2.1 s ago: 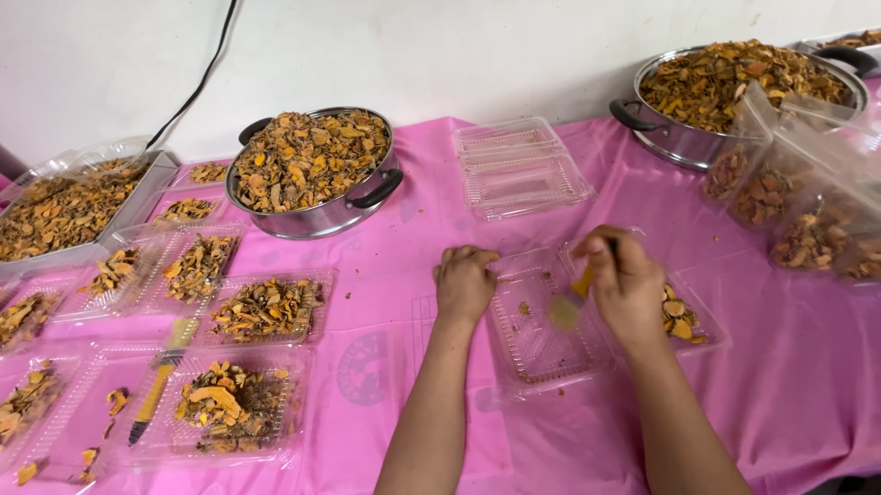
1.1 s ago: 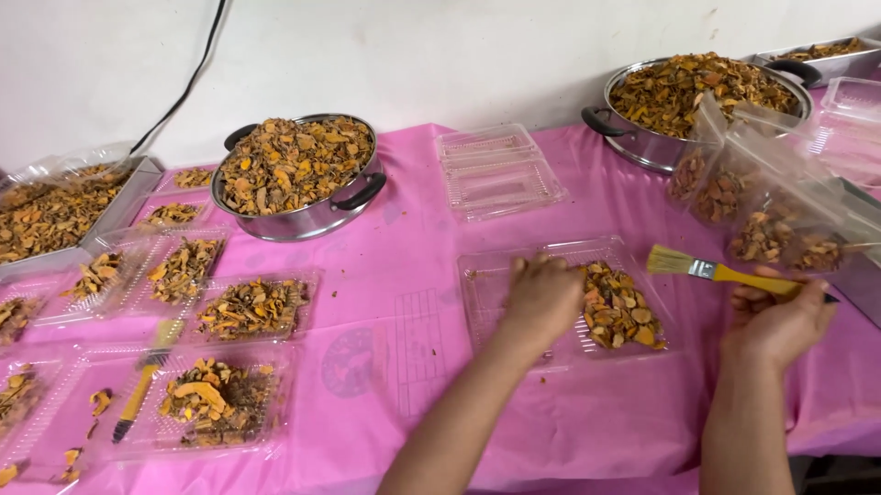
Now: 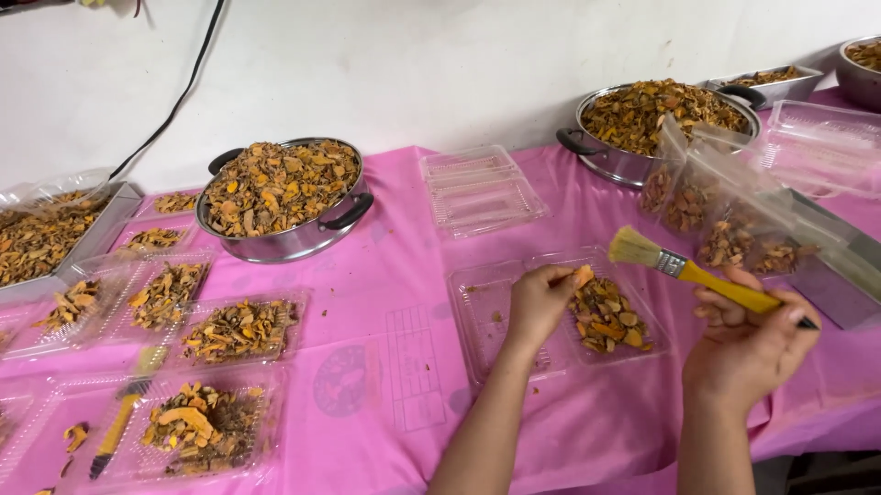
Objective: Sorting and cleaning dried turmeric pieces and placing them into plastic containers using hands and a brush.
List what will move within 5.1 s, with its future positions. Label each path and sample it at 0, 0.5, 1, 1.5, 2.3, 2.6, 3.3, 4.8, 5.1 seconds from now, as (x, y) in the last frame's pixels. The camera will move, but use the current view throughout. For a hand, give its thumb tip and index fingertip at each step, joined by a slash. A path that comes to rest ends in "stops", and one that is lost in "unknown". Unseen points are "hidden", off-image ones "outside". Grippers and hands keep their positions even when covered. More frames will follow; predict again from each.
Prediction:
yellow-handled brush: (702, 278) (671, 308) (660, 313) (630, 319) (724, 329) (664, 330) (690, 334) (651, 336) (707, 306)
broad orange turmeric slice: (584, 275) (576, 266) (591, 281) (577, 276) (498, 320) stops
small orange turmeric slice: hidden hidden hidden hidden hidden (585, 279) (581, 266) (564, 268) (540, 296)
left hand: (578, 276)/(583, 272) (570, 272)/(576, 255) (592, 296)/(613, 285) (574, 275)/(579, 266) (605, 328)/(606, 333) (586, 281)/(590, 274) (578, 275)/(583, 263) (560, 264)/(569, 260) (496, 321)/(495, 328)
right hand: (796, 306)/(777, 297) (714, 307)/(680, 300) (705, 327)/(710, 319) (665, 330)/(673, 321) (797, 351)/(798, 343) (716, 337)/(711, 334) (754, 366)/(736, 350) (699, 351)/(680, 342) (784, 317)/(776, 318)

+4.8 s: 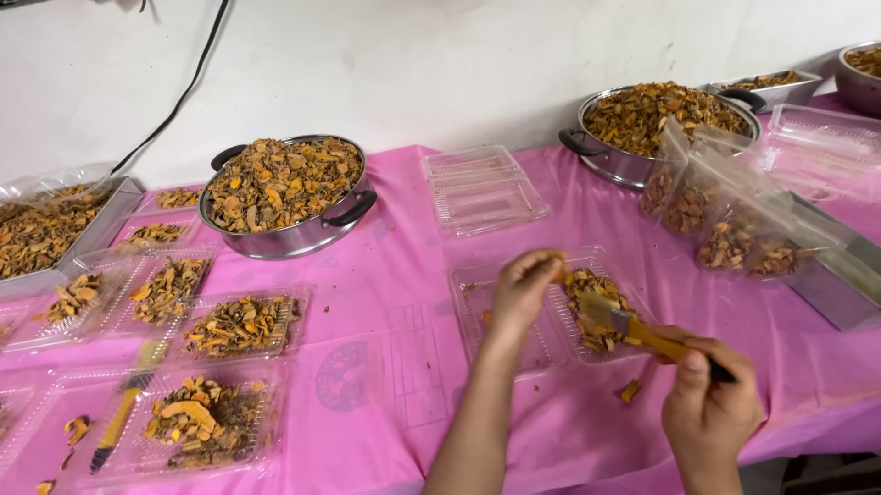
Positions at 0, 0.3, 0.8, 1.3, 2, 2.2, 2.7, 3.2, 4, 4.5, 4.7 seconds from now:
yellow-handled brush: (647, 336) (702, 308) (694, 318) (692, 324) (634, 319) (653, 316) (650, 335) (645, 343) (657, 338) (638, 344) (664, 328)
small orange turmeric slice: (562, 268) (537, 295) (501, 335) stops
small dried turmeric chip: hidden hidden hidden hidden (563, 278) (573, 277) (572, 271) (600, 305) (565, 277) (569, 274) (573, 274)
left hand: (558, 263)/(566, 260) (493, 321)/(492, 327) (561, 337)/(569, 337) (567, 334)/(570, 339) (568, 282)/(578, 284) (576, 279)/(582, 279) (569, 275)/(575, 277) (605, 305)/(609, 304) (561, 274)/(569, 273) (567, 276)/(574, 280) (569, 281)/(580, 286)
right hand: (694, 351)/(675, 342) (778, 319)/(770, 320) (763, 332)/(756, 332) (762, 335)/(756, 336) (679, 341)/(685, 331) (701, 355)/(704, 340) (691, 342)/(677, 333) (690, 356)/(688, 345) (707, 389)/(708, 364) (672, 362)/(673, 348) (728, 380)/(716, 354)

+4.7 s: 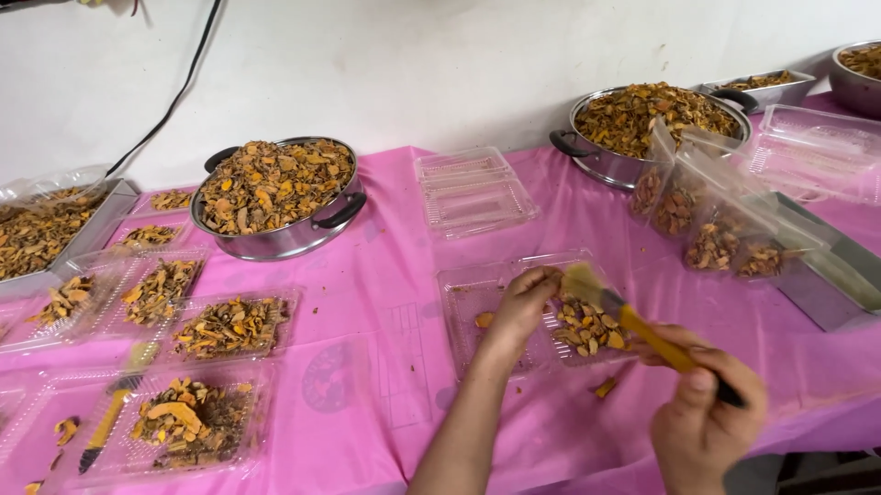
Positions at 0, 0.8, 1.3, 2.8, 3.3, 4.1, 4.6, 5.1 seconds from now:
yellow-handled brush: (641, 327) (664, 322) (668, 327) (654, 336) (624, 338) (657, 321) (659, 330) (666, 330)
small dried turmeric chip: (559, 275) (487, 319) hidden hidden hidden hidden hidden hidden
left hand: (556, 282)/(566, 287) (472, 316)/(487, 322) (544, 341)/(548, 343) (573, 293)/(583, 284) (579, 296)/(585, 296) (501, 288)/(491, 310) (576, 355)/(558, 339) (557, 316)/(556, 322)
right hand: (701, 379)/(692, 353) (733, 331)/(718, 328) (736, 338)/(720, 335) (725, 378)/(718, 354) (669, 371)/(665, 354) (728, 340)/(725, 334) (727, 341)/(709, 337) (739, 341)/(728, 343)

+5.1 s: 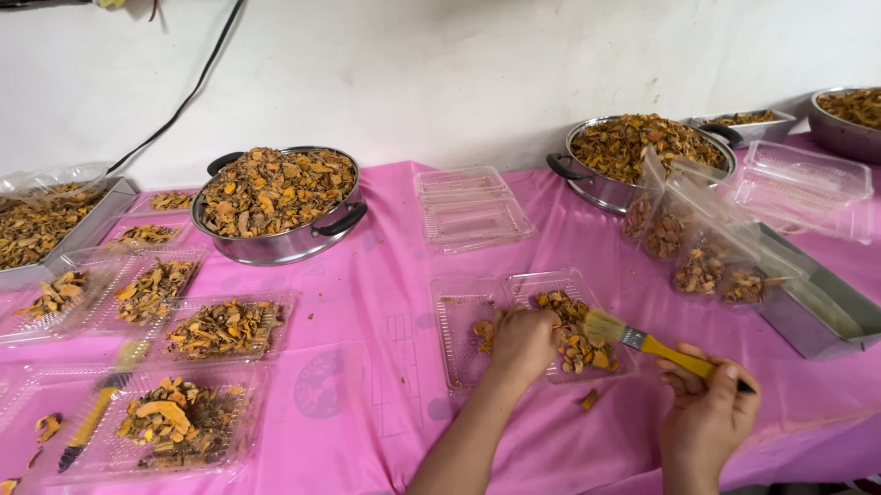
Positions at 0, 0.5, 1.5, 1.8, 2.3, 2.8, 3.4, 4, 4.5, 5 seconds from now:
yellow-handled brush: (661, 351) (640, 362) (642, 361) (620, 363) (613, 359) (606, 353) (611, 344) (646, 336) (671, 346) (667, 349)
thin dried turmeric piece: hidden (565, 327) (564, 305) (582, 321) (588, 328) (550, 301) (548, 291) (527, 280) hidden hidden
left hand: (554, 332)/(552, 339) (556, 327)/(569, 314) (559, 313)/(568, 298) (571, 328)/(582, 318) (585, 324)/(578, 347) (551, 299)/(565, 308) (543, 294)/(545, 316) (523, 282)/(532, 279) (513, 321)/(507, 325) (543, 354)/(547, 353)
right hand: (731, 363)/(720, 365) (696, 414)/(676, 388) (700, 393)/(691, 374) (656, 387)/(656, 374) (641, 374)/(645, 362) (645, 401)/(638, 378) (653, 404)/(652, 377) (707, 363)/(709, 354) (738, 365)/(719, 358) (733, 363)/(718, 358)

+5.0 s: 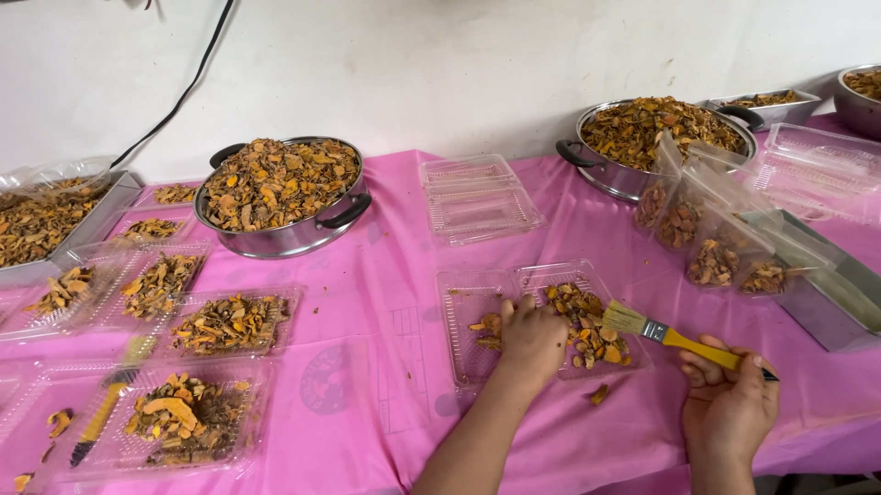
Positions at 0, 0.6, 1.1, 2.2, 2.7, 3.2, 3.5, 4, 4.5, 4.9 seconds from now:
yellow-handled brush: (681, 341) (678, 346) (681, 348) (605, 348) (642, 350) (675, 333) (661, 339) (661, 343) (618, 325) (625, 337)
left hand: (551, 345)/(556, 344) (562, 355)/(558, 355) (565, 343)/(568, 346) (563, 295)/(568, 284) (562, 292)/(565, 281) (479, 309)/(488, 310) (537, 316)/(540, 307) (554, 326)/(558, 334) (553, 293)/(542, 305) (551, 282)/(556, 280)
right hand: (751, 356)/(735, 351) (747, 358)/(733, 356) (750, 358)/(737, 356) (631, 386)/(623, 369) (682, 403)/(686, 385) (730, 348)/(728, 345) (717, 344)/(717, 346) (717, 350)/(717, 350) (656, 354)/(654, 347) (655, 348)/(661, 344)

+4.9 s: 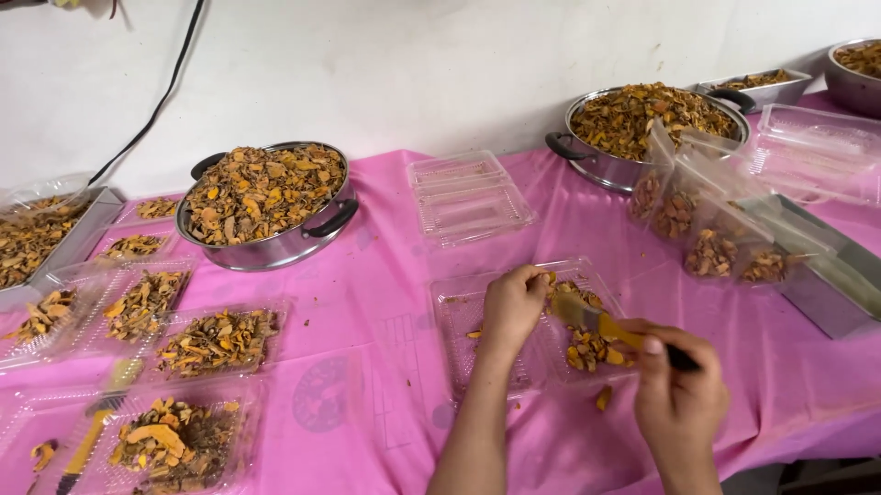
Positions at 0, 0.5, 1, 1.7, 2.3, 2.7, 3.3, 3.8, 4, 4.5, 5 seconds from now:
yellow-handled brush: (619, 331) (589, 341) (651, 336) (674, 329) (671, 338) (672, 339) (633, 330) (675, 340) (632, 334) (675, 344) (680, 348)
small dried turmeric chip: hidden hidden hidden hidden hidden hidden (576, 287) (579, 285) (576, 286) (589, 279) (496, 306)
left hand: (543, 278)/(548, 276) (549, 273)/(558, 266) (556, 277)/(561, 269) (472, 309)/(485, 312) (554, 335)/(560, 327) (565, 332)/(570, 314) (573, 299)/(585, 290) (572, 281)/(570, 309) (576, 288)/(572, 310) (586, 283)/(592, 274) (491, 313)/(496, 307)
right hand: (650, 342)/(656, 337) (615, 348)/(619, 338) (697, 388)/(699, 368) (738, 337)/(739, 339) (728, 349)/(729, 346) (729, 349)/(728, 347) (660, 350)/(668, 339) (720, 370)/(716, 360) (655, 361)/(664, 350) (738, 386)/(737, 377) (726, 367)/(733, 363)

